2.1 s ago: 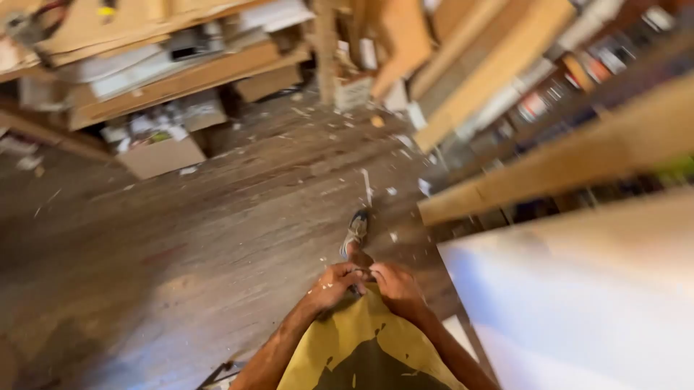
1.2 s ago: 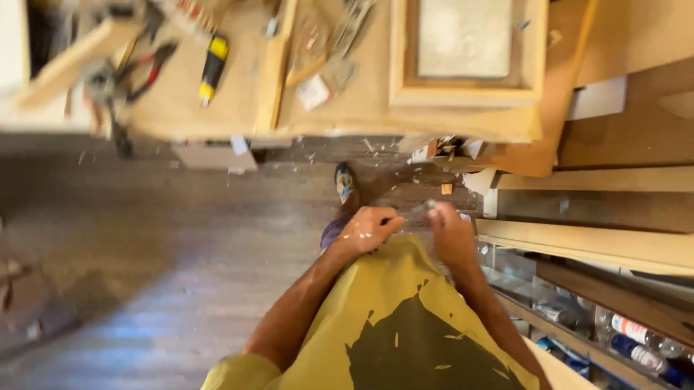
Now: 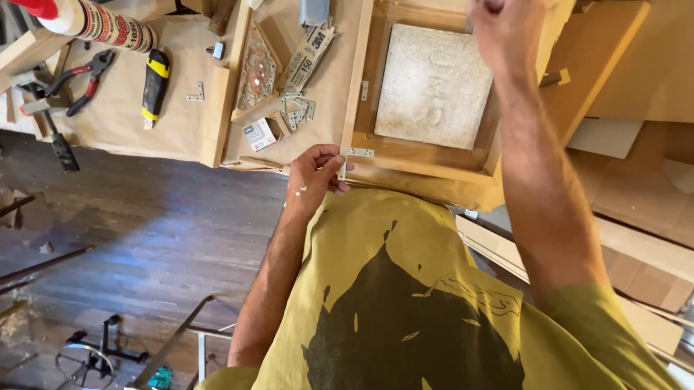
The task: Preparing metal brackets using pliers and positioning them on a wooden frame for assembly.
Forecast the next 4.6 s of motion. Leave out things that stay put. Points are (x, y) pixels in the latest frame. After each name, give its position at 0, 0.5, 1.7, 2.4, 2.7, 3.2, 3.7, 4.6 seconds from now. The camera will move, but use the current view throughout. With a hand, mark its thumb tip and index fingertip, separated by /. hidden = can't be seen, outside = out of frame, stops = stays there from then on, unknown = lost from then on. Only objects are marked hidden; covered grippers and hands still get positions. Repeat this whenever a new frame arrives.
red and black handled pliers: (87, 78) (87, 78) (87, 78) (87, 78) (74, 43) outside (327, 128) (376, 159)
flat L-shaped metal bracket: (349, 155) (361, 108) (338, 105) (307, 128) (299, 116) (278, 90) (302, 139) (334, 128)
left hand: (340, 156)/(340, 152) (353, 123)/(351, 114) (324, 116)/(329, 101) (95, 73)/(67, 39) (102, 73)/(91, 61) (66, 88)/(48, 76) (292, 124)/(281, 96) (318, 135)/(327, 127)
right hand: (475, 3)/(478, 13) (397, 93)/(393, 92) (360, 102)/(356, 99) (312, 121)/(314, 124) (318, 115)/(308, 114) (287, 121)/(284, 102) (321, 147)/(315, 144) (378, 171)/(389, 166)

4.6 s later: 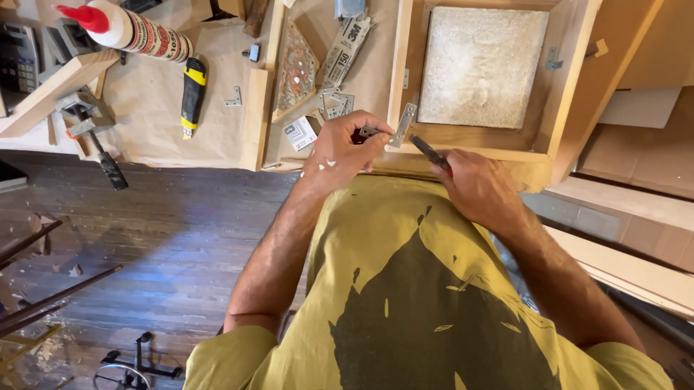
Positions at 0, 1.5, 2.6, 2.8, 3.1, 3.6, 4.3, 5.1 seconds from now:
red and black handled pliers: (436, 158) (427, 149) (421, 145) (417, 144) (416, 144) (416, 144) (458, 250) (459, 240)
flat L-shaped metal bracket: (397, 132) (400, 123) (396, 123) (396, 123) (395, 122) (396, 122) (415, 240) (415, 233)
left hand: (382, 140)/(388, 132) (400, 134)/(398, 138) (386, 113)/(382, 117) (387, 112)/(383, 117) (385, 111)/(382, 117) (385, 114)/(381, 118) (438, 265)/(439, 222) (439, 256)/(462, 201)
right hand: (434, 170)/(441, 165) (420, 155)/(427, 152) (416, 157)/(422, 150) (416, 158)/(421, 150) (415, 158)/(420, 149) (414, 160)/(420, 153) (437, 274)/(469, 274) (433, 256)/(422, 245)

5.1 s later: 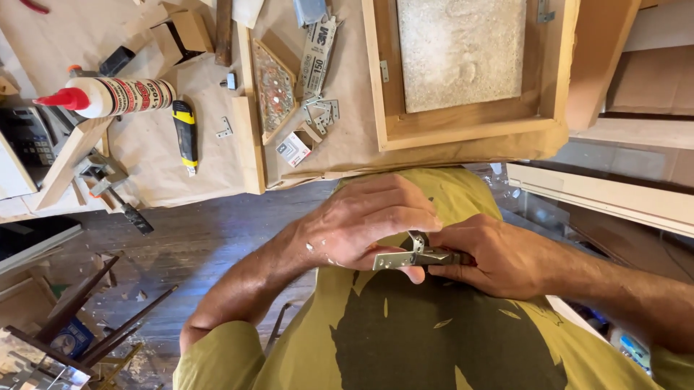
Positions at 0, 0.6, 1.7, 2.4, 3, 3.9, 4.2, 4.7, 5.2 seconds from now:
red and black handled pliers: (451, 258) (452, 258) (449, 268) (435, 244) (444, 259) (439, 276) (440, 277) (446, 278) (445, 273)
flat L-shaped metal bracket: (406, 257) (407, 262) (402, 275) (399, 234) (390, 263) (389, 283) (390, 286) (400, 287) (392, 284)
left hand: (426, 285)/(440, 227) (384, 193)/(411, 208) (411, 215)/(427, 221) (380, 250)/(374, 258) (410, 300)/(421, 260) (413, 316)/(393, 275) (419, 314)/(395, 275) (413, 248)/(426, 246) (420, 312)/(403, 266)
right hand: (432, 271)/(422, 258) (433, 273)/(461, 264) (431, 289)/(462, 285) (425, 254)/(421, 234) (426, 280)/(464, 276) (427, 291)/(421, 289) (430, 290)/(424, 286) (428, 291)/(458, 285) (427, 289)/(430, 283)

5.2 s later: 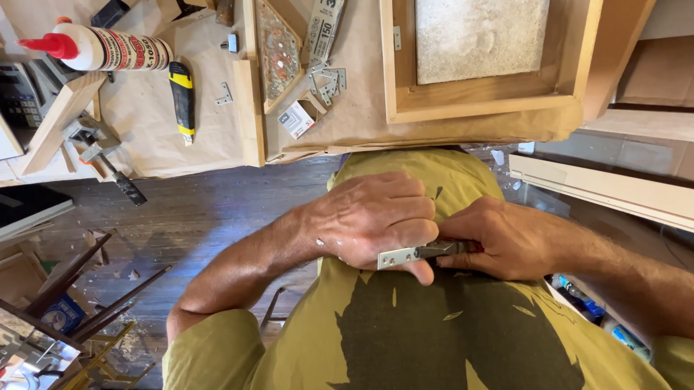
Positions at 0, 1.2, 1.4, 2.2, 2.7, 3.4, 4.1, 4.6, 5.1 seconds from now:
red and black handled pliers: (455, 248) (451, 237) (457, 236) (474, 203) (478, 210) (459, 220) (472, 207) (472, 211) (477, 215)
flat L-shaped metal bracket: (401, 256) (403, 231) (403, 238) (480, 208) (458, 226) (433, 232) (472, 214) (473, 220) (479, 231)
left hand: (433, 282)/(416, 234) (431, 244)/(410, 224) (433, 255)/(413, 223) (460, 252)/(470, 152) (476, 245)/(449, 202) (459, 234)/(437, 214) (448, 215)/(467, 198) (459, 218)/(473, 203) (489, 244)/(482, 210)
right hand: (436, 264)/(438, 259) (437, 250)/(428, 244) (439, 247)/(434, 237) (443, 207)/(459, 201) (453, 214)/(460, 213) (443, 227)/(449, 219) (440, 230)/(444, 215) (435, 229)/(440, 219) (450, 231)/(452, 214)

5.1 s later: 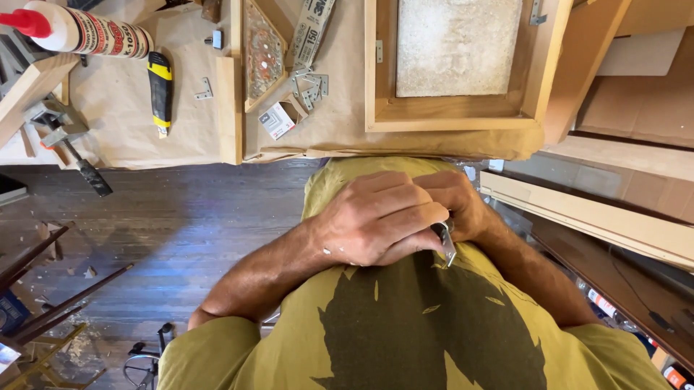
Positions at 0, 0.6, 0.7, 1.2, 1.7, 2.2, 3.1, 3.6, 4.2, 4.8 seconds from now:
red and black handled pliers: (446, 224) (447, 219) (447, 217) (433, 185) (478, 144) (427, 18) (403, 5) (416, 5) (484, 59) (411, 26)
flat L-shaped metal bracket: (446, 238) (448, 232) (449, 230) (422, 174) (411, 171) (392, 48) (389, 38) hidden hidden (393, 57)
left hand: (452, 249)/(448, 217) (453, 231)/(448, 208) (454, 230)/(447, 206) (421, 194)/(424, 184) (402, 174)/(395, 178) (382, 83)/(383, 72) (384, 92)/(379, 59) (398, 95)/(381, 67) (397, 91)/(377, 64) (400, 90)/(393, 58)
right hand: (419, 238)/(423, 222) (427, 229)/(424, 215) (425, 227)/(424, 214) (410, 178)/(418, 169) (449, 154)/(435, 160) (412, 44)/(408, 44) (401, 17)/(399, 13) (403, 5)/(397, 2) (466, 67)/(466, 62) (400, 36)/(408, 33)

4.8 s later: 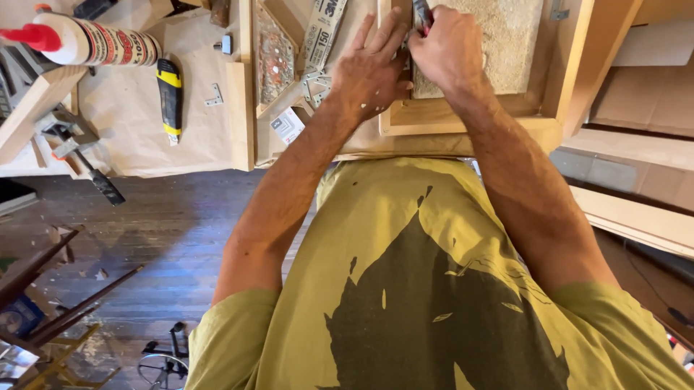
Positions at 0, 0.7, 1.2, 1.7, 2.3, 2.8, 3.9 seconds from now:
red and black handled pliers: (425, 24) (436, 25) (450, 19) (442, 17) (434, 12) (477, 16) (459, 173)
flat L-shaped metal bracket: (406, 56) (405, 49) (406, 46) hidden hidden hidden (412, 44)
left hand: (414, 90)/(406, 57) (407, 92)/(382, 79) (410, 91)/(386, 71) (409, 89)/(395, 69) (404, 87)/(390, 74) (405, 89)/(388, 74) (412, 85)/(404, 66)
right hand: (414, 34)/(421, 31) (417, 32)/(422, 40) (433, 27)/(431, 14) (410, 29)/(435, 22) (413, 31)/(439, 41) (473, 40)/(480, 16) (479, 183)/(471, 158)

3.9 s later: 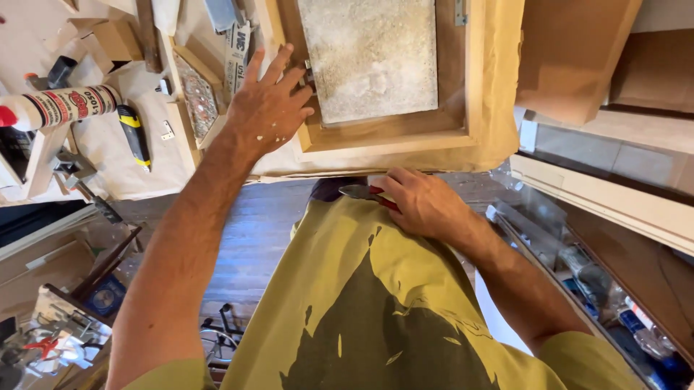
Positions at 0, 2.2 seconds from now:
red and black handled pliers: (372, 196) (258, 86)
left hand: (312, 112)/(306, 93) (315, 127)/(307, 81)
right hand: (387, 208)/(376, 183) outside

